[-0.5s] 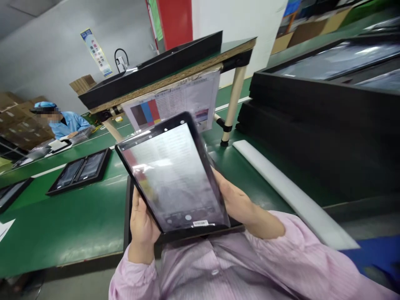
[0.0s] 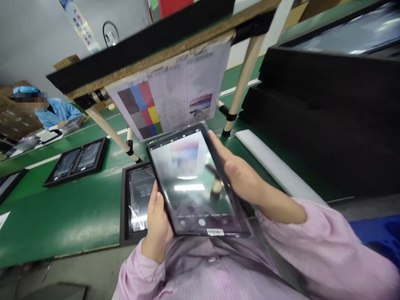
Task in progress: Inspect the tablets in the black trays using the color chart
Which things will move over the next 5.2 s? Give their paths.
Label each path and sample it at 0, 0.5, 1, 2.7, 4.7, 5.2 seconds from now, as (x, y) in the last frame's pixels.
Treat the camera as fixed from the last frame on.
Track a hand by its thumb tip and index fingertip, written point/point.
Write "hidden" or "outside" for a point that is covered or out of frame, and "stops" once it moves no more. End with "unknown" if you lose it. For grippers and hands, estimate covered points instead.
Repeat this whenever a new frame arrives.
black tablet in plastic film: (194, 182) (202, 183) (202, 183) (202, 183) hidden hidden
black foam tray: (76, 162) (76, 162) (76, 162) (86, 162) (183, 189) (184, 188)
black tablet in plastic film: (64, 165) (64, 165) (64, 165) (73, 160) (153, 196) (149, 193)
black tablet in plastic film: (88, 157) (88, 157) (88, 157) (95, 161) (199, 181) (202, 181)
left hand: (159, 189)/(155, 178) (168, 199)/(165, 185) (141, 200)/(142, 192) (73, 166)/(75, 168) (124, 236)/(121, 219) (144, 236)/(147, 224)
right hand: (223, 156)/(208, 132) (213, 172)/(200, 157) (208, 180)/(202, 173) (219, 178)/(214, 177) unknown

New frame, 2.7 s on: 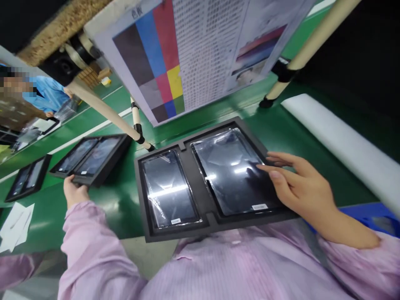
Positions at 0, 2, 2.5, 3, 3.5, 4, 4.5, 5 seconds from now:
black foam tray: (91, 158) (213, 183) stops
black tablet in plastic film: (76, 156) (172, 188) stops
black tablet in plastic film: (100, 156) (238, 174) stops
long white foam strip: (344, 146) hidden hidden (258, 164) (266, 162) (303, 140) (350, 111) (394, 183)
left hand: (78, 165)/(80, 165) (149, 235)/(142, 216) (174, 243)/(176, 228) (202, 243)/(201, 225) (273, 236)/(262, 209) (195, 240)/(196, 224) (176, 237)/(169, 216) (166, 223)/(146, 205)

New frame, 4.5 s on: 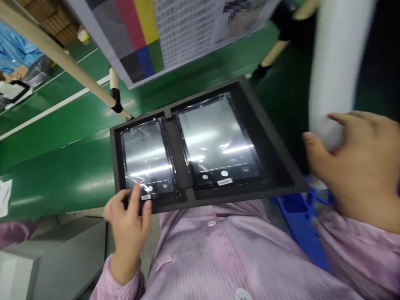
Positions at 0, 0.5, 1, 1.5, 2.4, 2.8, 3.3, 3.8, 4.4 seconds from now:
black tablet in plastic film: (147, 160) (147, 160) (147, 160) (146, 166) (174, 113) (178, 115) (186, 155) (176, 167) (181, 180)
long white foam strip: (338, 75) (360, 150) stops
left hand: (147, 201)/(141, 182) (138, 189)/(120, 173) (143, 182)/(129, 169) (120, 178)/(124, 167) (189, 178)/(103, 163) (194, 177)/(111, 155) (123, 180)/(115, 158) (119, 188)/(115, 166) (134, 186)/(129, 169)
right hand: (304, 132)/(336, 112) (285, 178)/(262, 173) (279, 172)/(258, 157) (218, 171)/(202, 155) (275, 102)/(206, 112) (282, 102)/(206, 111) unknown

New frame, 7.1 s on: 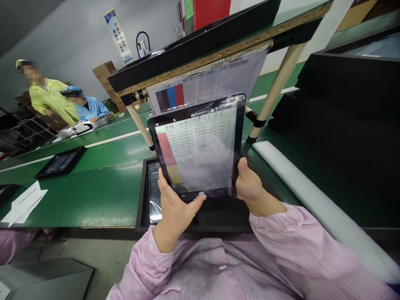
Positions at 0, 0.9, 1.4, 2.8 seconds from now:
black tablet in plastic film: (199, 150) (192, 162) (213, 178) (226, 183)
left hand: (202, 193)/(157, 169) (164, 188)/(158, 174) (173, 187)/(169, 175) (161, 191)/(162, 184)

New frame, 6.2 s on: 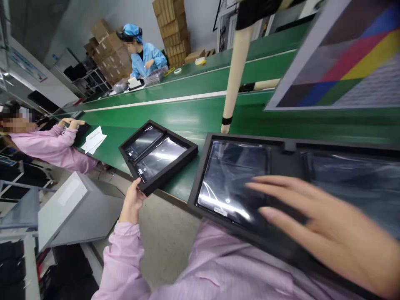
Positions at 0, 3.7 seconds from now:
black foam tray: (156, 154) (333, 207)
black tablet in plastic film: (143, 142) (267, 171)
black tablet in plastic film: (161, 160) (386, 222)
left hand: (142, 178)/(144, 180) (313, 262)/(304, 232)
right hand: (258, 204)/(246, 187) outside

